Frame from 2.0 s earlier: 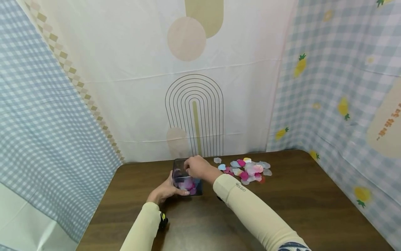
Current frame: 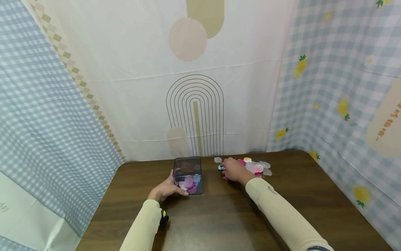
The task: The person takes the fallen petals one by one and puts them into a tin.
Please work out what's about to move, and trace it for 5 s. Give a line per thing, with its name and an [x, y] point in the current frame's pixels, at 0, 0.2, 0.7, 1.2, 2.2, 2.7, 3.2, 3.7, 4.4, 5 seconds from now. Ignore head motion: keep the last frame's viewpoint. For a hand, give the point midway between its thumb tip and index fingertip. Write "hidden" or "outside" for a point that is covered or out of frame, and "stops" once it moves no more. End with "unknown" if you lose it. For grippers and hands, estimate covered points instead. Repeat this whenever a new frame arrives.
light blue and pale pink petals: [221, 167] [221, 167] [222, 167] [224, 167] [217, 161] [213, 160] [192, 160] [185, 169] [185, 170] [185, 174]
right hand: [223, 169] [223, 170] [227, 171] [227, 170] [219, 161] [215, 160] [194, 160] [187, 167] [188, 169] [189, 172]

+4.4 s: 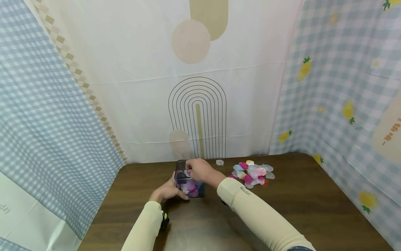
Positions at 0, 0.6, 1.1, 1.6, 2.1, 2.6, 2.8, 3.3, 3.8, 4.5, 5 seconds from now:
right hand: [190, 172] [191, 175] [191, 174] [190, 173] [188, 171] [188, 164] [203, 159] [248, 162] [248, 174] [249, 182] [250, 179]

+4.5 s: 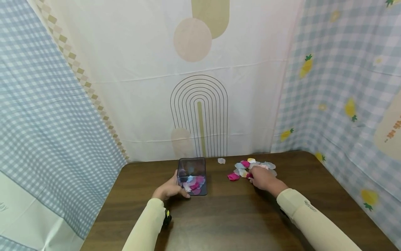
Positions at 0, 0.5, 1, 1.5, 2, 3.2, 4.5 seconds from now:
bunch of pink and white petals: [250, 176] [252, 175] [241, 166] [226, 160] [219, 158] [191, 167] [190, 172]
right hand: [251, 180] [252, 177] [242, 169] [230, 162] [221, 158] [192, 166] [193, 169]

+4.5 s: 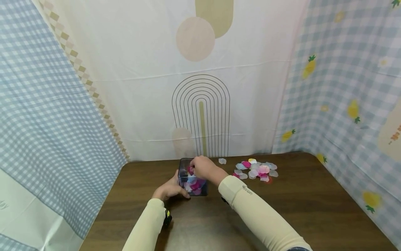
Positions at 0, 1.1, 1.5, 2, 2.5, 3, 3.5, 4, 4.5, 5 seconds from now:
right hand: [193, 169] [193, 169] [193, 169] [193, 169] [192, 164] [241, 158] [243, 168] [236, 174] stops

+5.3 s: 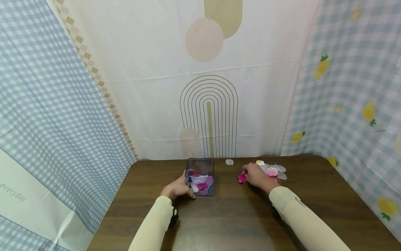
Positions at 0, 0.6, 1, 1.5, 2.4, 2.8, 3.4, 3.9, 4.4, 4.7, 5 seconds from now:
small bunch of pink and pale petals: [245, 172] [242, 166] [228, 161] [216, 160] [198, 162] [196, 168] [196, 170] [196, 172] stops
right hand: [246, 175] [243, 166] [229, 162] [216, 161] [199, 164] [198, 167] stops

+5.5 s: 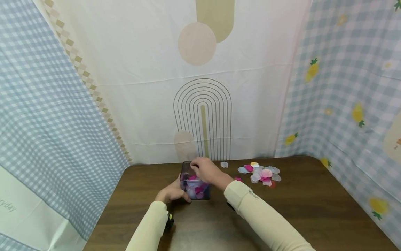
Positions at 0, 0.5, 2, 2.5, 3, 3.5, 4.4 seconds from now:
magenta petal: [237, 180] [237, 180] [231, 175] [224, 172] stops
right hand: [193, 166] [228, 154] [232, 179] [224, 170] [227, 171] [227, 173] [223, 171]

